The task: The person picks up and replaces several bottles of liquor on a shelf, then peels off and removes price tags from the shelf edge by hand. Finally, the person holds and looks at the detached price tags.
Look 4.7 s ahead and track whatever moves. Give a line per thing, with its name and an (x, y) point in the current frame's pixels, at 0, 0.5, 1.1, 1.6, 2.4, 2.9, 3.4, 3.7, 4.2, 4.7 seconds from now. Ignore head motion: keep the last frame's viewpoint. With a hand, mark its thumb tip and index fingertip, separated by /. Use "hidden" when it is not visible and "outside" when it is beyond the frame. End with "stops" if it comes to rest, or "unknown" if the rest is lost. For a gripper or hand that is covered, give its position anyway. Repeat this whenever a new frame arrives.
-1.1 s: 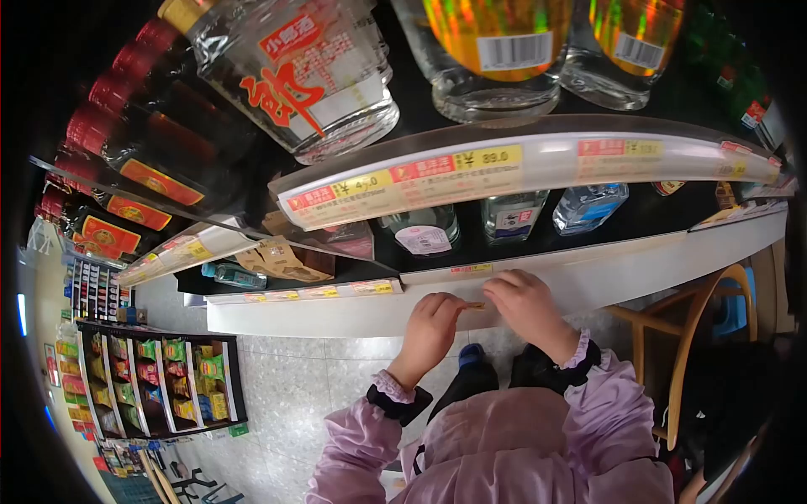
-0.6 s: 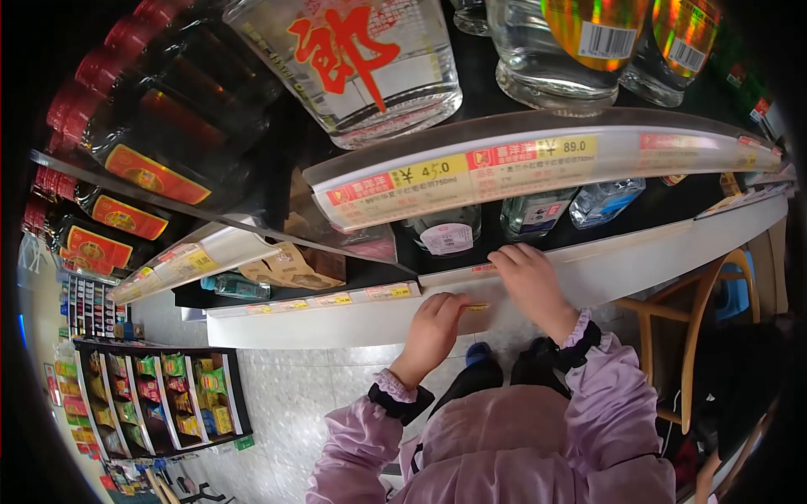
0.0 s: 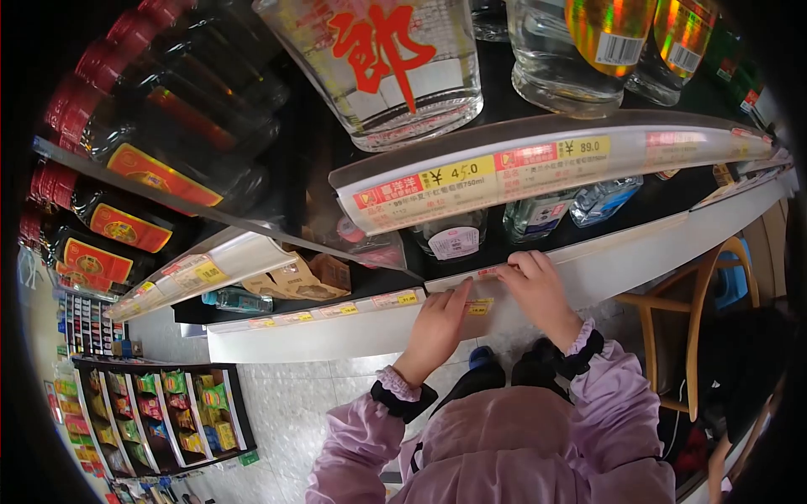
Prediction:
red and yellow price tag: (477, 306) (479, 304) (482, 307) (482, 308) (483, 304) (499, 309) (547, 340) (577, 336) (616, 317) (656, 284)
red and yellow price tag: (487, 273) (489, 273) (487, 275) (487, 277) (497, 289) (504, 299) (558, 320) (585, 313) (629, 295) (670, 260)
left hand: (464, 310)/(469, 282) (466, 306)/(470, 274) (471, 308)/(473, 274) (473, 306)/(476, 277) (473, 303)/(475, 293) (483, 311)/(486, 302) (528, 339)/(535, 326) (551, 340)/(560, 320) (616, 317)/(619, 275) (659, 292)/(657, 251)
right hand: (507, 282)/(503, 270) (512, 284)/(506, 268) (508, 291)/(504, 272) (505, 288)/(505, 282) (509, 282)/(508, 278) (522, 303)/(508, 296) (562, 325)/(539, 306) (603, 321)/(581, 293) (635, 319)/(622, 300) (677, 282)/(661, 273)

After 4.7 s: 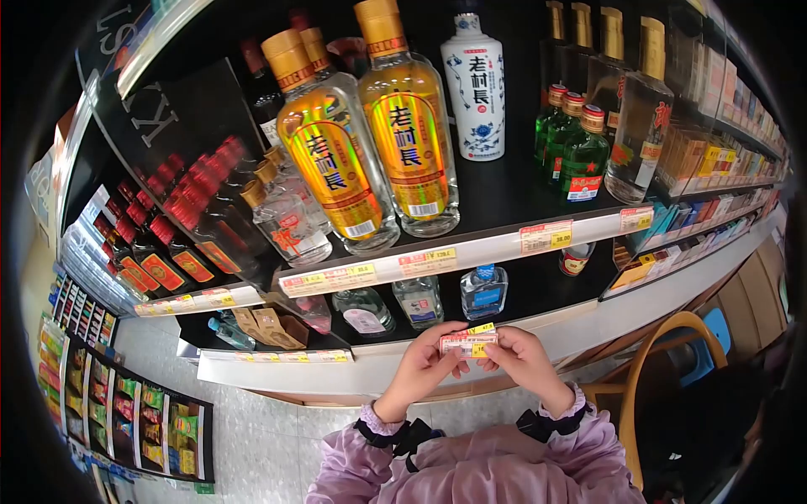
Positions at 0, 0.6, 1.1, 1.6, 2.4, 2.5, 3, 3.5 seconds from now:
red and yellow price tag: (464, 348) (496, 351) (493, 357) (471, 369) (392, 386) (380, 387) (349, 400) (346, 380)
red and yellow price tag: (474, 331) (503, 340) (496, 349) (476, 358) (396, 376) (383, 379) (350, 387) (364, 382)
left hand: (461, 352)/(464, 325) (491, 358)/(491, 337) (486, 362)/(489, 350) (467, 376)/(466, 358) (380, 387)/(387, 376) (368, 386)/(374, 374) (347, 390)/(357, 380) (348, 385)/(356, 373)
right hand: (487, 348)/(478, 343) (506, 365)/(505, 333) (505, 366)/(504, 345) (490, 362)/(492, 358) (410, 378)/(409, 375) (399, 381)/(399, 378) (356, 389)/(359, 386) (373, 377)/(376, 375)

